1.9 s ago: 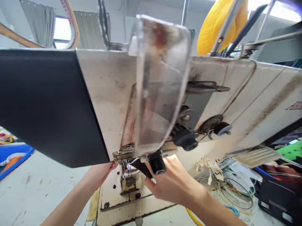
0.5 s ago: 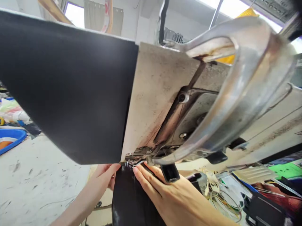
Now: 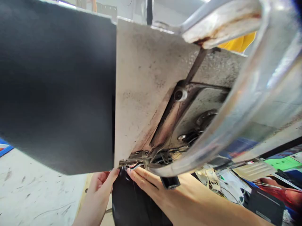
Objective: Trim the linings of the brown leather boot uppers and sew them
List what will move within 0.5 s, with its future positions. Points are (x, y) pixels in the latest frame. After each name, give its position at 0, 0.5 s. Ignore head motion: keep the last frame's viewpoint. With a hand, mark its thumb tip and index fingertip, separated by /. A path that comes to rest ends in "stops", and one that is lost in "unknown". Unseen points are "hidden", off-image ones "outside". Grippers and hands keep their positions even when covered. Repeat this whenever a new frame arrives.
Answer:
left hand: (121, 171)/(116, 173) (116, 169)/(111, 183)
right hand: (144, 191)/(131, 176) (151, 186)/(135, 177)

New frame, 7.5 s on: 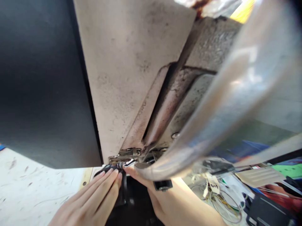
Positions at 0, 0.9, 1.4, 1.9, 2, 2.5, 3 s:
dark leather boot upper: (133, 202) (132, 206) (119, 212) (120, 209) (121, 207) (119, 201) (115, 199)
left hand: (98, 201)/(120, 181) (98, 186)/(117, 183) (103, 191)/(113, 185) (99, 207)/(117, 192) (98, 203)/(118, 186) (97, 193)/(121, 176) (96, 177)/(126, 166)
right hand: (150, 183)/(125, 168) (155, 199)/(141, 181) (132, 186)/(120, 182) (134, 197)/(124, 192) (133, 192)/(124, 188) (133, 181)/(126, 180) (132, 176)/(124, 169)

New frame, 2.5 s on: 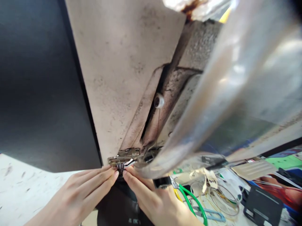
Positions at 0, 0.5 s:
left hand: (98, 195)/(122, 178) (96, 179)/(126, 167)
right hand: (134, 182)/(127, 181) (132, 177)/(124, 170)

